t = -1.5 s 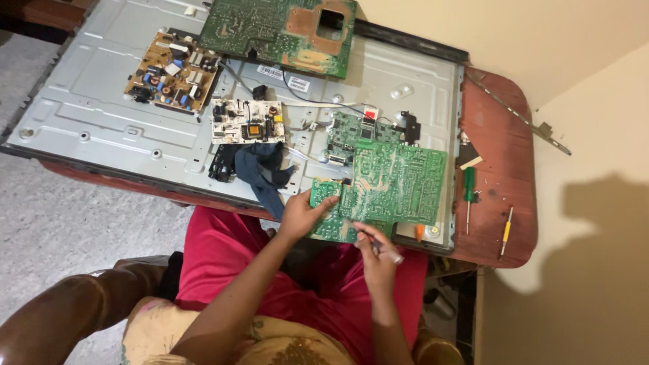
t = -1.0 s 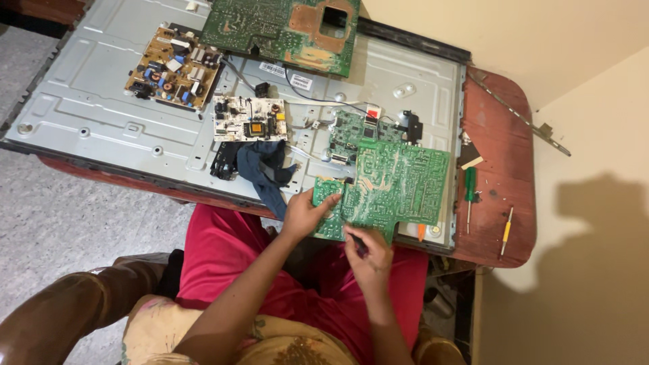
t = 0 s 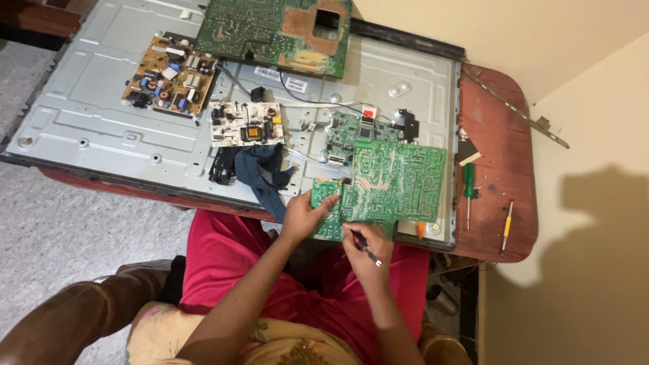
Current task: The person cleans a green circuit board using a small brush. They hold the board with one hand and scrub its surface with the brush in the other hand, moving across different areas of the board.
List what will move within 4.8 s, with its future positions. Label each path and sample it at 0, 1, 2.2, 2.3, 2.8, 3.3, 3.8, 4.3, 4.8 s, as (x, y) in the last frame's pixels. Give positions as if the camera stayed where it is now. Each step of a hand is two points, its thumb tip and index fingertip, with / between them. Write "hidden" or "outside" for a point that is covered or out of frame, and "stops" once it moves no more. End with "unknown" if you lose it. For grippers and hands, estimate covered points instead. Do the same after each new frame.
thin dark-handled scraping tool: (363, 244) (352, 248) (344, 259) (344, 250) (346, 255) (348, 252) (347, 248) (348, 257) (346, 251)
right hand: (350, 228)/(349, 220) (340, 234)/(342, 227) (334, 241)/(333, 233) (335, 243)/(335, 235) (336, 239)/(336, 231) (338, 239)/(338, 231) (338, 236)/(338, 229) (336, 239)/(335, 232) (339, 244)/(340, 238)

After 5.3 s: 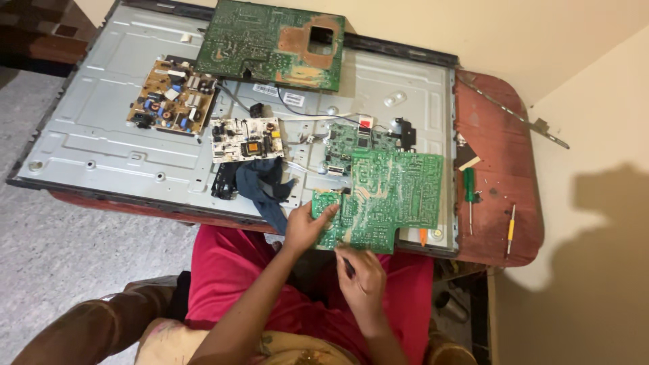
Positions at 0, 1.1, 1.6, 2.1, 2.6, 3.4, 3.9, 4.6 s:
thin dark-handled scraping tool: (349, 269) (346, 264) (344, 261) (350, 258) (352, 260) (347, 248) (346, 256) (349, 257)

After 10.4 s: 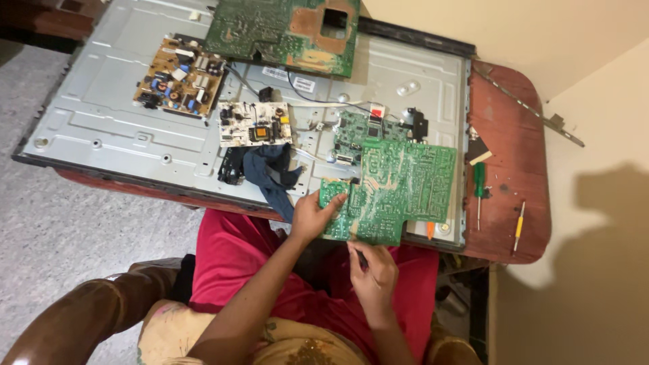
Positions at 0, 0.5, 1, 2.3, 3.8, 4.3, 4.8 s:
orange toothbrush: (431, 229) (431, 229) (431, 229) (464, 228) (385, 252) (376, 251) (461, 212)
right hand: (351, 242)/(353, 236) (354, 242)/(357, 237) (353, 242)/(357, 237) (474, 253)/(479, 247) (409, 264)/(404, 257) (414, 257)/(411, 249) (468, 237)/(473, 230)

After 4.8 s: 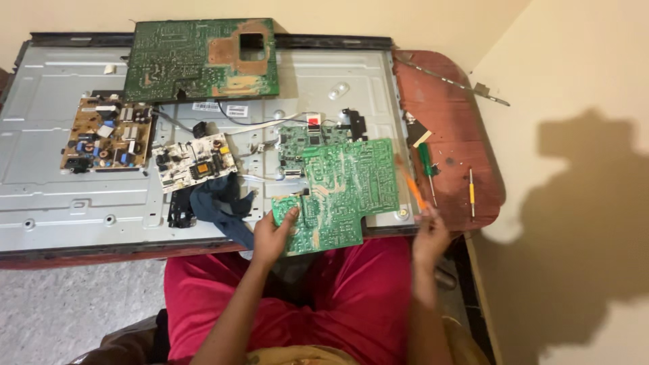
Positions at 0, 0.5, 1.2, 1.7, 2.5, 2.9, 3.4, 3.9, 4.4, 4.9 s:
thin dark-handled scraping tool: hidden hidden (335, 239) (324, 254) (325, 247) (322, 249) (326, 249) (322, 249) (323, 252) (319, 254)
orange toothbrush: (414, 190) (386, 217) stops
right hand: (426, 210)/(429, 202) (416, 208)/(407, 204) (323, 239)/(323, 229) (310, 248)/(311, 240) (313, 243)/(313, 238) (308, 244)/(308, 241) (307, 245)/(307, 242) (310, 243)/(312, 241) (306, 245)/(305, 242) (307, 248)/(308, 245)

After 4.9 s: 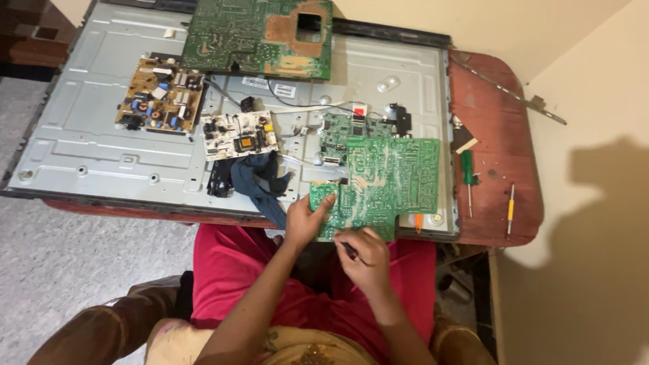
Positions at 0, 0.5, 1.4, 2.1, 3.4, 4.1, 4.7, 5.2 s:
thin dark-handled scraping tool: (350, 249) (374, 240) (358, 240) (356, 242) (368, 245) (368, 243) (355, 243) (364, 243)
right hand: (338, 241)/(341, 238) (357, 232)/(358, 218) (343, 229)/(345, 225) stops

